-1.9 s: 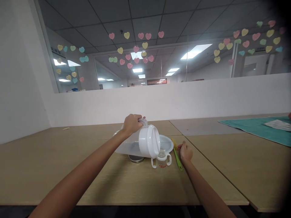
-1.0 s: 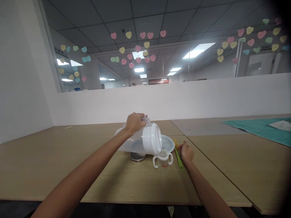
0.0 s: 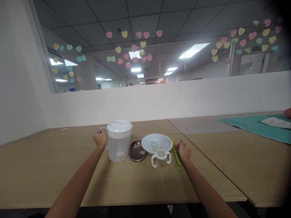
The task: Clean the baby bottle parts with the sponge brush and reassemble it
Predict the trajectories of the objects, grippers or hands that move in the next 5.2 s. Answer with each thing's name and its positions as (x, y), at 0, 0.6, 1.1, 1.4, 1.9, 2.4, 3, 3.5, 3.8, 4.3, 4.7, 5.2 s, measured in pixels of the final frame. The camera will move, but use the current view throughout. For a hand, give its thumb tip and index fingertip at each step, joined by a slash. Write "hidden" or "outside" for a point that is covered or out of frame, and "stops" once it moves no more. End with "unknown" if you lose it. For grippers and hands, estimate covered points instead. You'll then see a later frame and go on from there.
yellow sponge brush with green handle: (176, 154) (174, 153) (182, 144) (182, 140) (184, 138) (170, 133) (174, 132) (160, 141) (160, 139) (160, 137) (159, 144) (159, 140)
clear silicone bottle nipple: hidden hidden hidden hidden (151, 148) (147, 145) (145, 141) (145, 141) (145, 140) (145, 139) (141, 137) (137, 137)
left hand: (104, 129)/(104, 131) (100, 139)/(90, 138) (158, 143)/(157, 147) (158, 148)/(157, 150) (155, 149)/(153, 146) (152, 144)/(144, 135) (147, 141)/(146, 139) (146, 143)/(149, 145) (146, 141)/(149, 143) (145, 141)/(147, 141) (141, 140)/(143, 140) (140, 139)/(140, 139)
right hand: (181, 141)/(176, 147) (171, 148)/(173, 151) (181, 142)/(180, 145) (182, 142)/(182, 140) (182, 144)/(182, 140) (174, 141)/(173, 135) (179, 139)/(177, 138) (169, 143)/(166, 141) (170, 141)/(167, 139) (170, 142)/(167, 139) (167, 145)/(164, 144) (168, 144)/(165, 141)

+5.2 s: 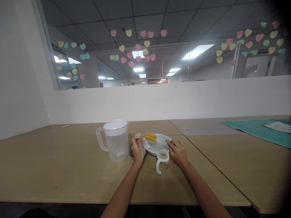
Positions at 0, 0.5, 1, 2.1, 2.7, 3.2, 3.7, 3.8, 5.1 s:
yellow sponge brush with green handle: (160, 140) (168, 137) (168, 139) (166, 142) (165, 146) (164, 146) (163, 147) (161, 147) (163, 143)
clear plastic bottle cap: hidden (156, 147) (156, 147) (156, 147) (149, 147) (149, 146) (151, 146) (151, 145) (151, 140)
left hand: (141, 139)/(141, 139) (135, 137)/(135, 138) (134, 138)/(134, 137) (139, 146)/(138, 144) (153, 147)/(151, 145) (152, 147)/(151, 142) (152, 147)/(152, 141) (153, 147)/(153, 141) (150, 145)/(149, 138)
right hand: (169, 144)/(166, 141) (173, 140)/(172, 139) (172, 141)/(172, 141) (174, 139)/(174, 144) (177, 138)/(176, 146) (177, 138)/(177, 147) (173, 140)/(175, 149) (169, 141)/(173, 149) (176, 138)/(181, 148)

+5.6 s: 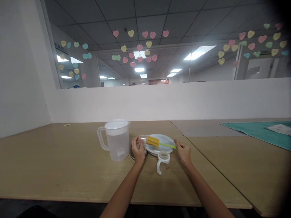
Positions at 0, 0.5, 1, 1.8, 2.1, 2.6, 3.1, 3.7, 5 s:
yellow sponge brush with green handle: (162, 144) (164, 141) (165, 141) (173, 135) (172, 136) (172, 136) (171, 136) (170, 136) (164, 143)
clear plastic bottle cap: (143, 140) (140, 144) (140, 144) (137, 145) stops
left hand: (141, 140)/(139, 136) (140, 147)/(140, 140) (137, 150)/(139, 142) (159, 150)/(162, 146) (159, 152)/(161, 152) (155, 150)/(155, 150) (155, 150)/(159, 145) (155, 139)/(154, 136) (150, 143)/(151, 144)
right hand: (175, 140)/(180, 149) (180, 140)/(181, 149) (180, 139)/(183, 149) (187, 140)/(184, 146) (186, 140)/(183, 146) (186, 139)/(182, 146) (185, 140)/(184, 147) (184, 140)/(181, 146) (179, 141)/(179, 149)

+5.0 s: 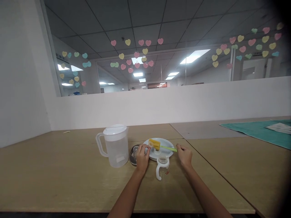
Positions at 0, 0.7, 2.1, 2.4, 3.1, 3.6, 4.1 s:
left hand: (149, 148)/(150, 149) (149, 147)/(148, 150) (141, 149)/(143, 148) (140, 151)/(142, 153) (142, 153)/(142, 153) stops

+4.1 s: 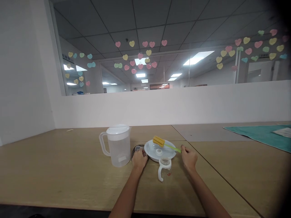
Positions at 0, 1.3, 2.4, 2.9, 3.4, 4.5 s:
left hand: (144, 154)/(144, 153) (141, 157)/(142, 152) (141, 156)/(142, 151) (140, 152)/(141, 148) (159, 154)/(159, 155) (161, 154)/(161, 150)

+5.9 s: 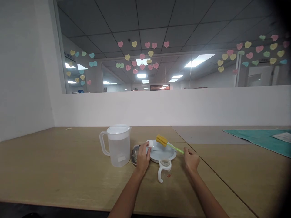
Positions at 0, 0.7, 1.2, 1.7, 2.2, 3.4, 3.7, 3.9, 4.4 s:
clear baby bottle with white handles: (165, 168) (165, 168) (165, 168) (165, 168) (165, 168) (172, 172) (174, 173) (171, 169) (154, 145)
white bottle collar ring: (150, 144) (145, 145) (143, 149) (140, 153) (138, 157) (138, 157) (138, 157) (138, 157) hidden
left hand: (149, 148)/(150, 143) (145, 148)/(144, 142) (141, 152)/(141, 148) (138, 152)/(140, 147) (153, 153)/(157, 153) (179, 185)/(172, 164) (182, 185)/(174, 166) (179, 180)/(171, 163) (160, 148)/(155, 138)

